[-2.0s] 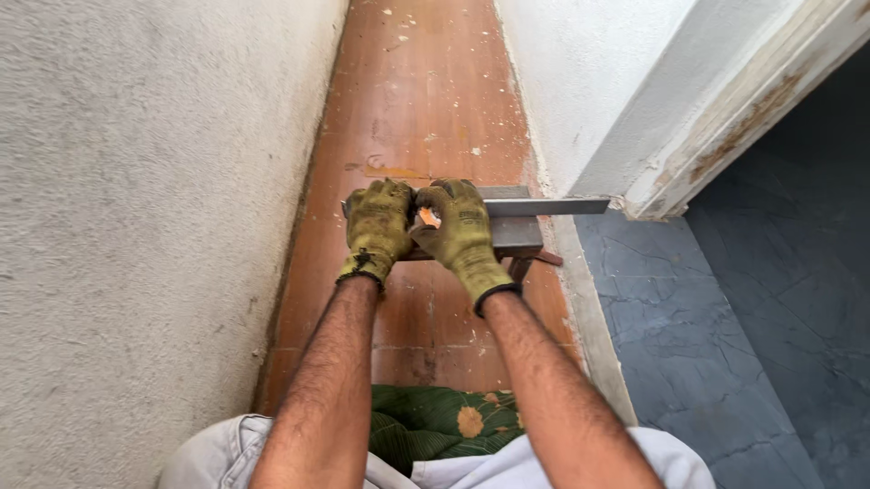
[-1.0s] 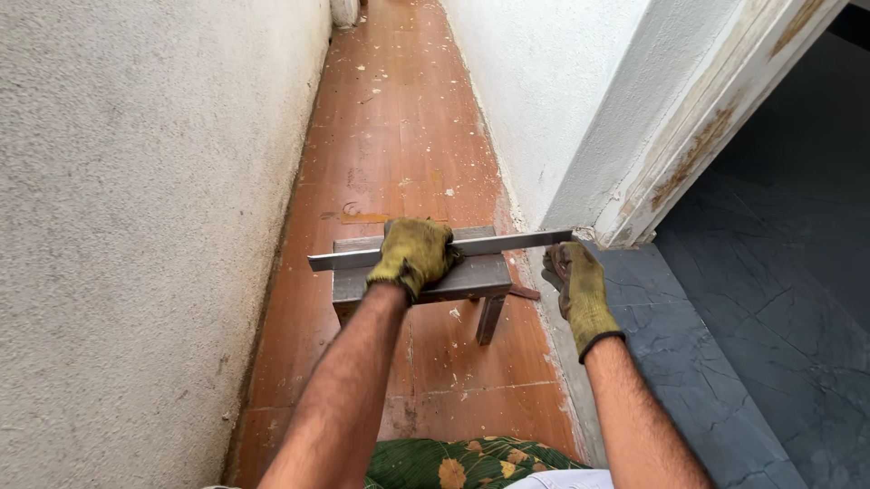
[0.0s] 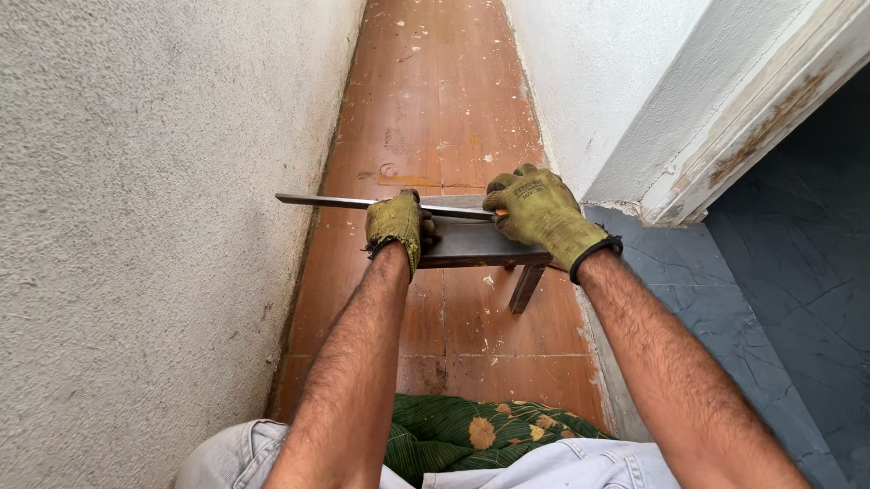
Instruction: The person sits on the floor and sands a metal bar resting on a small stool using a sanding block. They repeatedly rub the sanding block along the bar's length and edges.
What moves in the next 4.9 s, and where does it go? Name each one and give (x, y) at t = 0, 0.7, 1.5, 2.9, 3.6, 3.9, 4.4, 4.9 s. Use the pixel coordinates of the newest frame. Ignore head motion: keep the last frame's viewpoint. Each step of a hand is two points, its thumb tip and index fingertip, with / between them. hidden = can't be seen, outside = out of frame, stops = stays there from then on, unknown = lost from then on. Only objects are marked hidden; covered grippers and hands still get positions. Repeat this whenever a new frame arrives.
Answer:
orange and yellow sanding disc: (500, 213) (488, 215) (476, 217) (485, 215) (490, 214) (494, 213) (490, 215) (497, 210)
left hand: (411, 190)/(419, 203) (423, 221)/(415, 197) (463, 209)/(459, 195) (469, 206)/(457, 195) (470, 206)/(457, 196) (470, 208)/(457, 196) (471, 209)/(457, 197) (464, 211)/(457, 197)
right hand: (502, 224)/(492, 211) (497, 216)/(489, 205) (473, 225)/(471, 189) (476, 226)/(480, 196) (479, 211)/(483, 193) (482, 212)/(488, 195) stops

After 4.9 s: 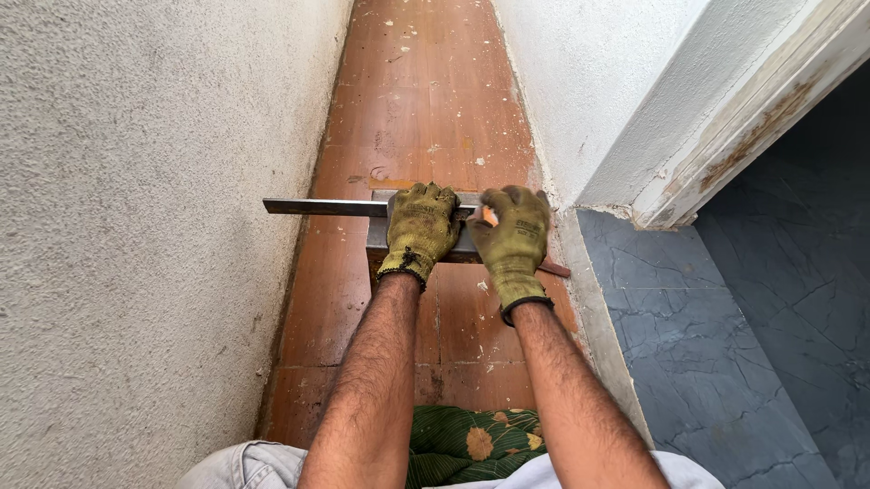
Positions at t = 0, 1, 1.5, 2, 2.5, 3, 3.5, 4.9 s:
flat metal bar: (404, 209) (402, 210) (401, 211) (403, 216) (408, 213) (471, 212) stops
orange and yellow sanding disc: (489, 216) (492, 223) (497, 219) (482, 221) (493, 215) (467, 213) (487, 220) (487, 219)
left hand: (456, 218)/(448, 203) (460, 216)/(450, 200) (465, 217)/(448, 202) (462, 221)/(452, 200) (409, 219)/(386, 205) (462, 218)/(453, 199) (463, 218)/(450, 203) (455, 221)/(443, 207)
right hand: (475, 223)/(482, 203) (485, 224)/(491, 205) (490, 219)/(500, 206) (470, 225)/(480, 206) (480, 224)/(489, 205) (460, 225)/(463, 207) (482, 229)/(486, 211) (480, 224)/(483, 207)

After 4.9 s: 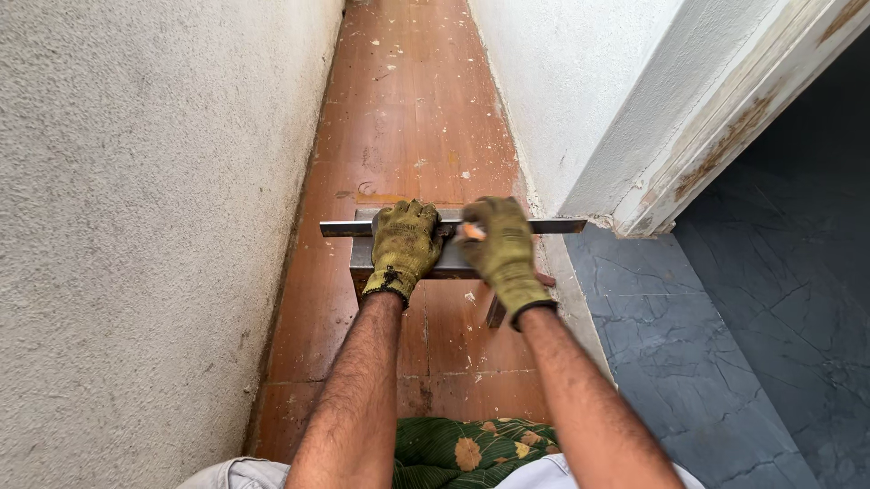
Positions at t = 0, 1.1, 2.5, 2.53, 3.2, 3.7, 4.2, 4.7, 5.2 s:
orange and yellow sanding disc: (473, 231) (450, 233) (498, 241) (509, 239) (514, 223) (518, 226) (515, 224) (485, 224) (455, 224)
left hand: (441, 234)/(430, 220) (442, 230)/(431, 217) (448, 227)/(429, 217) (448, 227)/(429, 218) (448, 229)/(430, 218) (372, 232)/(347, 228) (443, 229)/(428, 215) (433, 225)/(431, 213) (437, 234)/(428, 220)
right hand: (466, 236)/(469, 219) (446, 242)/(451, 221) (489, 249)/(492, 223) (500, 245)/(504, 218) (490, 225)/(501, 202) (498, 234)/(507, 206) (494, 231)/(503, 211) (439, 231)/(437, 206) (449, 230)/(451, 204)

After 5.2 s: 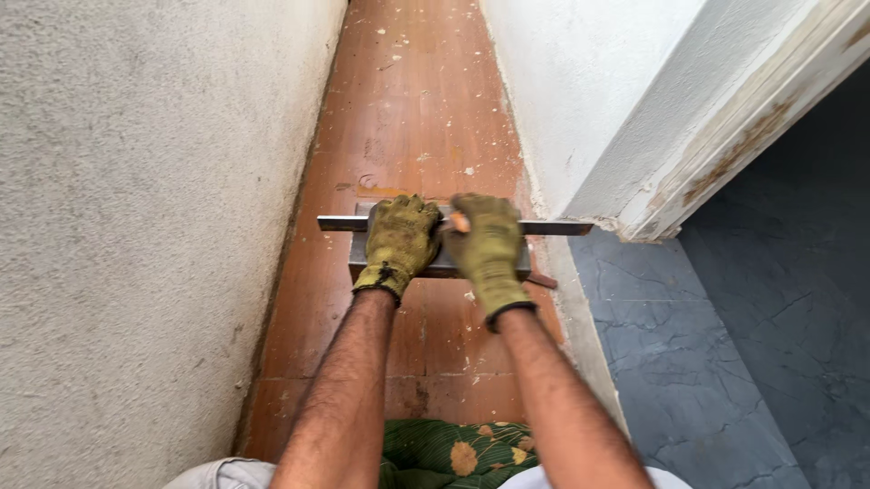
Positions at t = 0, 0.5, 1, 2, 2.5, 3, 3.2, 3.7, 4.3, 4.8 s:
orange and yellow sanding disc: (459, 221) (532, 220) (480, 227) (496, 230) (504, 231) (469, 238) (499, 247) (500, 245) (497, 250) (469, 246)
left hand: (441, 231)/(432, 217) (450, 229)/(431, 220) (412, 229)/(390, 219) (448, 225)/(436, 216) (445, 233)/(429, 214) (428, 231)/(406, 204) (396, 227)/(364, 196) (400, 230)/(380, 200) (377, 228)/(362, 198) (460, 238)/(458, 215)
right hand: (453, 228)/(455, 201) (516, 220)/(525, 203) (483, 233)/(468, 215) (536, 227)/(530, 200) (494, 233)/(492, 215) (460, 244)/(464, 212) (493, 250)/(498, 219) (489, 254)/(491, 216) (487, 263)/(486, 222) (464, 251)/(472, 215)

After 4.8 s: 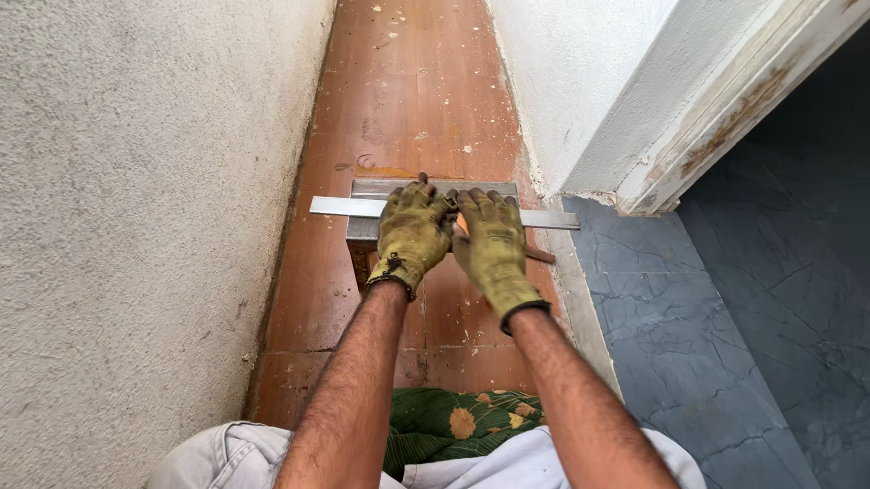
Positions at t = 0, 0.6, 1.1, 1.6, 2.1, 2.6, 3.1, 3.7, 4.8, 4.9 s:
flat metal bar: (446, 212) (435, 209) (436, 214) (438, 215) (434, 214) (444, 213) (462, 200) (474, 198) (442, 194) (428, 192)
orange and yellow sanding disc: (462, 224) (485, 223) (482, 225) (525, 223) (520, 284) stops
left hand: (452, 215)/(450, 193) (425, 216)/(417, 202) (425, 217)/(418, 201) (425, 216)/(418, 200) (425, 214)/(417, 197) (348, 153)/(301, 141) (347, 185)/(340, 188) (348, 199)/(344, 192) (440, 182)/(419, 158) (528, 192)/(510, 156)
right hand: (457, 229)/(464, 193) (479, 233)/(481, 204) (473, 233)/(478, 198) (518, 235)/(529, 204) (514, 288)/(515, 272) (575, 163)/(577, 159) (560, 172)/(566, 188) (322, 145)/(329, 109) (547, 210)/(551, 209) (540, 206)/(544, 205)

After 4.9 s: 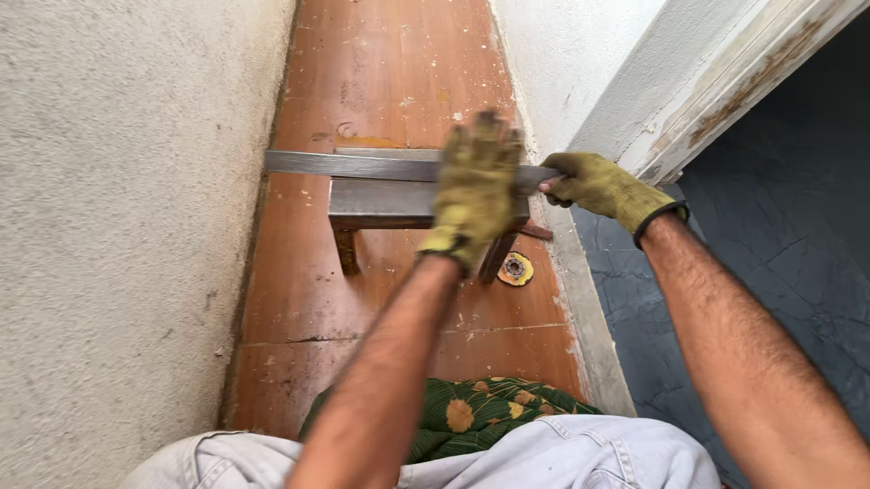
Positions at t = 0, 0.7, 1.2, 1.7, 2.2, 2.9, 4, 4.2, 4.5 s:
flat metal bar: (419, 170) (428, 175) (438, 178) (434, 181) (437, 178) (440, 180) (427, 177) (432, 178) (439, 175)
left hand: (532, 168)/(511, 128) (317, 130)/(298, 142) (307, 156)/(302, 166) (313, 144)/(311, 177) (301, 141)/(293, 140) (262, 108)/(302, 120) (283, 121)/(288, 140) (292, 119)/(311, 146) (298, 119)/(314, 150)
right hand: (543, 184)/(546, 183) (538, 183)/(539, 192) (361, 187)/(378, 143) (481, 179)/(510, 150) (328, 213)/(337, 144) (274, 225)/(303, 156) (431, 210)/(452, 160) (451, 204)/(499, 154) (330, 212)/(389, 151)

